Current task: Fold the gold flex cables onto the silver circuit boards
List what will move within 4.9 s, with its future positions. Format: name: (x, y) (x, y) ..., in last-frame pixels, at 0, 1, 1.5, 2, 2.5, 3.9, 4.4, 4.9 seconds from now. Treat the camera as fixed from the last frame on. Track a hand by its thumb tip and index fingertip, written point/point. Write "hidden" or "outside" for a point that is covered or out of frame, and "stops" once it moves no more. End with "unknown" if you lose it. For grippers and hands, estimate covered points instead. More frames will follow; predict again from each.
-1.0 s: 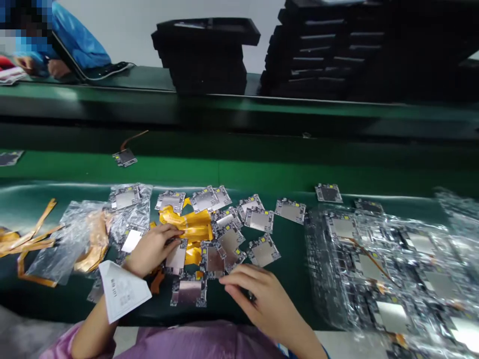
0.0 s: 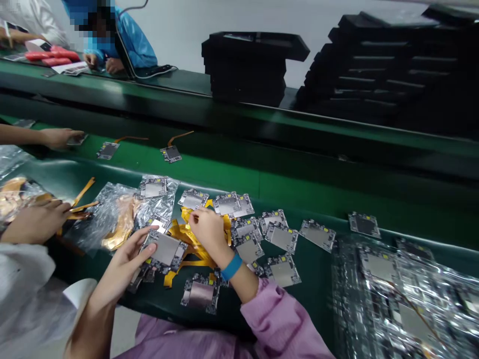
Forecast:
silver circuit board with gold flex cable: (163, 249) (215, 259) (230, 251) (234, 254) (234, 258) (229, 260) outside hidden
left hand: (156, 242)/(155, 228) (225, 265)/(223, 253) (232, 257)/(233, 242) (242, 261)/(238, 251) (243, 266)/(231, 269) (242, 272)/(237, 267) unknown
right hand: (193, 217)/(192, 221) (225, 257)/(227, 259) (248, 254)/(249, 255) (262, 260)/(261, 261) (259, 258)/(258, 262) (251, 266)/(248, 262) unknown

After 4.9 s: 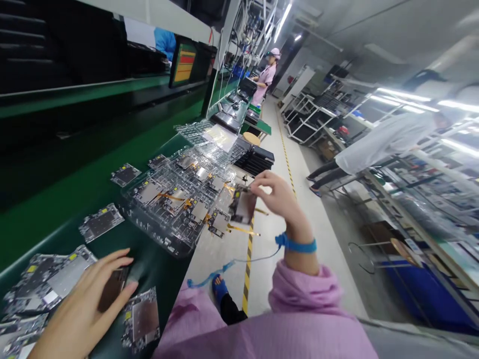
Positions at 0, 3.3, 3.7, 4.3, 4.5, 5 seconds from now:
silver circuit board with gold flex cable: hidden hidden outside (50, 314) (76, 323) (174, 165)
right hand: (247, 188)/(247, 193) (218, 232)/(217, 235) (196, 243)/(196, 239) (59, 324)/(43, 335) (94, 285)/(94, 293) (177, 157)/(181, 158)

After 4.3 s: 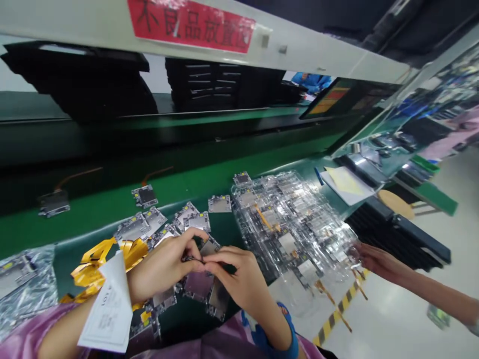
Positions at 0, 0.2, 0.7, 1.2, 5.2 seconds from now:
silver circuit board with gold flex cable: (204, 253) (210, 271) (287, 198) (271, 192) hidden
silver circuit board with gold flex cable: (145, 195) (145, 195) (160, 192) (163, 192) hidden
left hand: (202, 265)/(209, 243) (196, 237)/(200, 221) (163, 198)/(153, 182) (157, 187)/(154, 186) unknown
right hand: (206, 263)/(200, 263) (225, 256)/(223, 261) (296, 192)/(298, 195) (282, 187)/(285, 187) (307, 230)/(308, 237)

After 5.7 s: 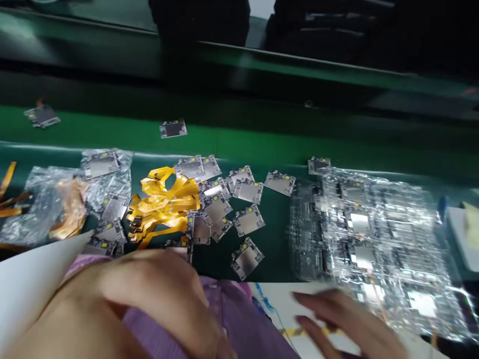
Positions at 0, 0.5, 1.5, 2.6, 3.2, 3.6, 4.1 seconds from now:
silver circuit board with gold flex cable: (173, 129) (173, 129) hidden (99, 210) (100, 207) (95, 209) (79, 209)

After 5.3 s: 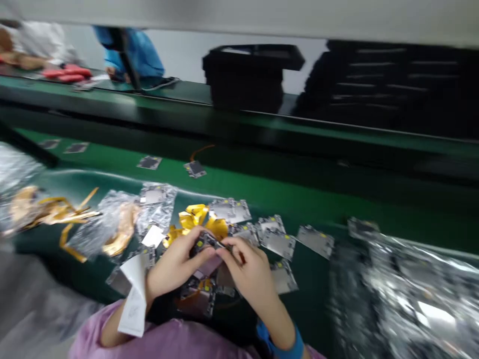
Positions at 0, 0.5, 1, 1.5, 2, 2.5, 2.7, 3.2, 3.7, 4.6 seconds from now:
silver circuit board with gold flex cable: (207, 251) (228, 257) (231, 260) (233, 266) stops
left hand: (215, 248)/(215, 241) (233, 261)/(230, 247) (237, 261)/(234, 254) (245, 269)/(235, 267) (245, 274)/(232, 270) stops
right hand: (221, 247)/(223, 246) (244, 253)/(243, 256) (263, 276)/(257, 263) (269, 256)/(258, 251) (258, 264)/(259, 269) (254, 264)/(259, 275) (254, 265)/(260, 277) (253, 266)/(260, 277) (255, 267)/(256, 276) (256, 270)/(256, 280)

